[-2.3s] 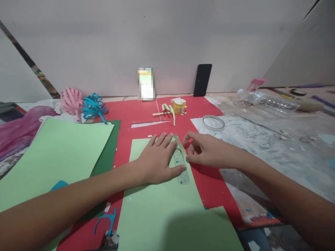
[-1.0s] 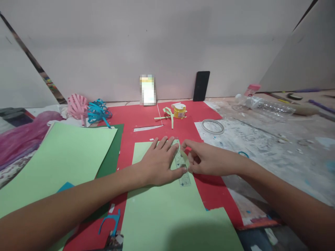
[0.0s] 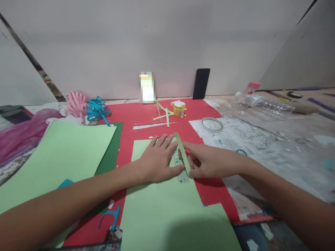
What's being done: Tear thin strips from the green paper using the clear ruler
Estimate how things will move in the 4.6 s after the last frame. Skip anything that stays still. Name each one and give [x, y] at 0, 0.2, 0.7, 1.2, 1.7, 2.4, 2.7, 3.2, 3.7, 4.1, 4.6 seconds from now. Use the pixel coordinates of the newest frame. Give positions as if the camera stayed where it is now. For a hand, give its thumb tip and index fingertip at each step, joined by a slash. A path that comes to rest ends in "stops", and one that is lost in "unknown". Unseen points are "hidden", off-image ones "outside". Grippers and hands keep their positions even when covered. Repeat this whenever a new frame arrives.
clear plastic ruler: [179, 160] [178, 159] [177, 150] [176, 165] [182, 174] [182, 176] [181, 176] [180, 176] [180, 173] [182, 176] [179, 187]
notched light green paper sheet: [166, 201] [166, 201] [166, 193] [167, 204] [170, 217] [168, 214] [168, 215] [169, 214] [167, 215] [170, 213] [171, 212]
thin green paper strip: [183, 153] [182, 154] [182, 141] [182, 144] [182, 141] [177, 144] [180, 143] [186, 193] [180, 188] [196, 192] [170, 168]
left hand: [185, 168]/[179, 146] [183, 167]/[178, 147] [182, 158]/[177, 137] [182, 175]/[177, 149] [187, 185]/[181, 155] [187, 186]/[180, 160] [187, 186]/[180, 159] [185, 185]/[182, 155] [186, 186]/[182, 159] [186, 186]/[182, 160] [174, 204]/[182, 182]
right hand: [192, 175]/[186, 160] [192, 178]/[185, 162] [183, 161]/[184, 148] [186, 159]/[182, 147] [187, 162]/[183, 149] [188, 168]/[187, 158] [191, 174]/[187, 162] [193, 176]/[181, 164] [196, 179]/[190, 169] [198, 180]/[190, 171] [192, 175]/[189, 170]

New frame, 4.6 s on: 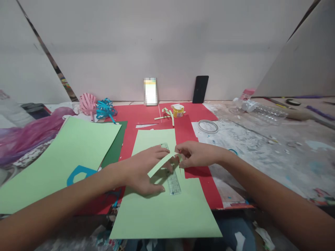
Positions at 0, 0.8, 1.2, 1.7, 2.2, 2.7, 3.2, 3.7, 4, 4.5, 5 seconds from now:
clear plastic ruler: [171, 173] [182, 188] [180, 184] [181, 184] [182, 184] [183, 184] [164, 185] stops
notched light green paper sheet: [161, 186] [158, 182] [158, 182] [158, 183] [158, 183] [158, 184] [157, 176] stops
thin green paper strip: [165, 160] [172, 167] [166, 165] [192, 172] [197, 180] [195, 171] [182, 151] [186, 139] [177, 117] [161, 102] [166, 107]
left hand: [166, 187]/[174, 170] [177, 194]/[175, 191] [176, 187]/[179, 185] [176, 189]/[179, 187] [176, 190]/[178, 187] [175, 191]/[175, 190] [176, 155]/[181, 148] [180, 143]/[190, 138] [170, 122]/[180, 117] [174, 111]/[178, 111] [168, 109]/[169, 110]
right hand: [183, 167]/[182, 162] [183, 165]/[179, 162] [182, 170]/[184, 170] [187, 168]/[182, 171] [191, 172]/[182, 177] [191, 169]/[186, 174] [180, 155]/[188, 159] [176, 151]/[190, 156] [181, 134]/[184, 142] [175, 113]/[181, 98] [176, 112]/[182, 101]

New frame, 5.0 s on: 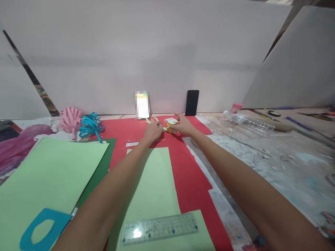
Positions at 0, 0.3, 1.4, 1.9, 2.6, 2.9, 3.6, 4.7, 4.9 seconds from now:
clear plastic ruler: [160, 229] [160, 229] [160, 229] [177, 226] [187, 226] [182, 215] [166, 194] [170, 182] [169, 181]
notched light green paper sheet: [153, 204] [153, 204] [153, 204] [153, 215] [158, 217] [158, 216] [154, 218] [158, 223] [153, 221]
left hand: [162, 125]/[163, 125] [162, 126]/[163, 128] [129, 125]/[129, 115] outside/[178, 229] [178, 246]/[178, 232] [168, 223]/[177, 218] [166, 203]/[170, 205] [172, 186]/[167, 160] [176, 186]/[169, 158]
right hand: [170, 128]/[175, 115] [173, 126]/[177, 116] [175, 155]/[174, 146] unknown

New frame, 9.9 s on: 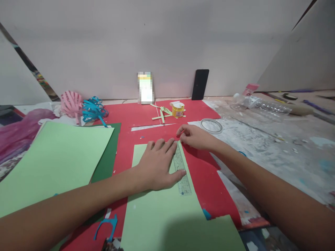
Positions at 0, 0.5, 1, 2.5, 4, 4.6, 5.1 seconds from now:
left hand: [186, 171]/[178, 144] [187, 172]/[179, 144] [186, 171]/[179, 144] [186, 172]/[178, 144] [186, 173]/[176, 154] stops
right hand: [184, 139]/[179, 136] [182, 142]/[178, 137] [182, 141]/[178, 137] [182, 141]/[177, 138] [183, 143]/[178, 138] [184, 147]/[178, 139] [184, 151]/[180, 141]

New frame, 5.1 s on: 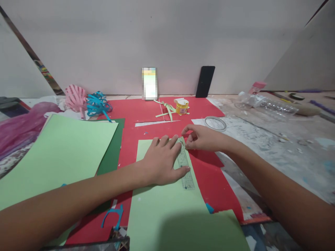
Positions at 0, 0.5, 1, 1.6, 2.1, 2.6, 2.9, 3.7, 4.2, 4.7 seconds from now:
thin green paper strip: [183, 142] [182, 143] [182, 144] [182, 145] [184, 145] [185, 147] [182, 158] [180, 161] [177, 166] [176, 168]
right hand: [188, 147]/[184, 138] [189, 147]/[185, 140] [191, 151]/[188, 144] [190, 152]/[188, 143] [193, 156]/[191, 148] [193, 160]/[191, 151] [194, 163]/[191, 155] [195, 168]/[194, 162] [193, 168]/[192, 165] [197, 171]/[195, 167]

